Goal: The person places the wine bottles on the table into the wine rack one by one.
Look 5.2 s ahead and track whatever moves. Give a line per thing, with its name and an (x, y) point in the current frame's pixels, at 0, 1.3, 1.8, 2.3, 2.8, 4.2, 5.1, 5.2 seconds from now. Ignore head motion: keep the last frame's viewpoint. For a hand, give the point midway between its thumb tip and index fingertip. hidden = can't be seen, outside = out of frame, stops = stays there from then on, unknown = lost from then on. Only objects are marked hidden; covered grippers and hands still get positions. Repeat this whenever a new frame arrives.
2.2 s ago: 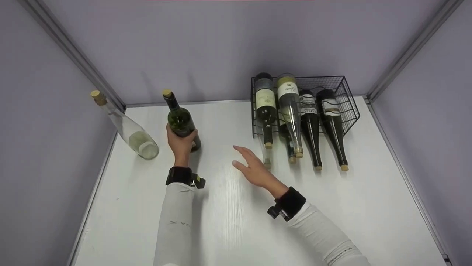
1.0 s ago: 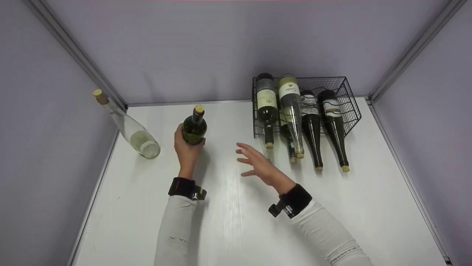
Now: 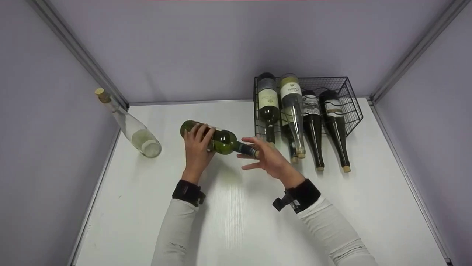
dark green wine bottle with cream label: (218, 139) (226, 143) (231, 141) (239, 135) (247, 128) (309, 107) (322, 108) (323, 109)
left hand: (214, 136) (225, 139) (225, 139) (229, 142) (236, 148) unknown
right hand: (245, 139) (249, 159) (254, 159) (263, 151) (268, 151) (314, 138) (323, 131) (322, 131)

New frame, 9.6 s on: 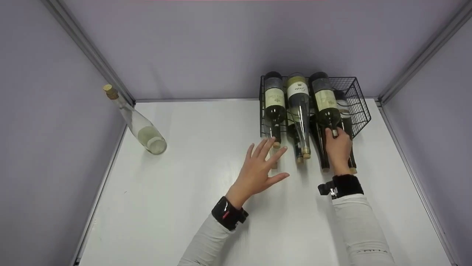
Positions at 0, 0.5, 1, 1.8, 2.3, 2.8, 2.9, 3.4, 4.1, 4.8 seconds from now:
right hand: (332, 127) (332, 127) (332, 128) (313, 127) (285, 134) (264, 140) (262, 141) (248, 150) (235, 159) (233, 161)

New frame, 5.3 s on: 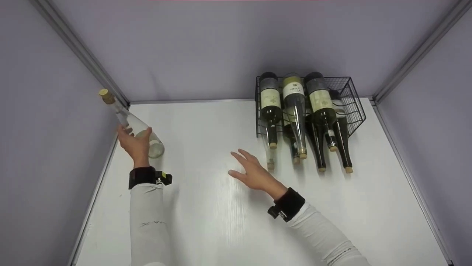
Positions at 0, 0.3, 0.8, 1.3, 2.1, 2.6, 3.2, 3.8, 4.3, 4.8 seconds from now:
clear glass wine bottle with cork: (136, 128) (142, 128) (156, 123) (183, 129) (211, 140) (215, 142) (213, 138) (216, 138) (217, 133) (233, 123)
left hand: (136, 125) (143, 125) (157, 120) (183, 127) (212, 139) (218, 142) (222, 142) (223, 141) (224, 140) (228, 139)
right hand: (230, 162) (231, 160) (231, 160) (234, 153) (246, 141) (240, 147) (236, 159) (239, 160) (242, 158) (252, 151)

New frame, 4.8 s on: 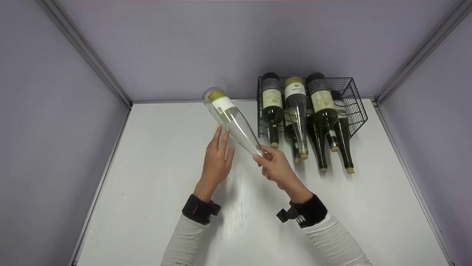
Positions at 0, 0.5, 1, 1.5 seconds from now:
clear glass wine bottle with cork: (235, 123) (252, 113) (278, 108) (308, 104)
left hand: (230, 138) (247, 139) (261, 141) (271, 145)
right hand: (253, 151) (269, 145) (291, 141) (316, 135)

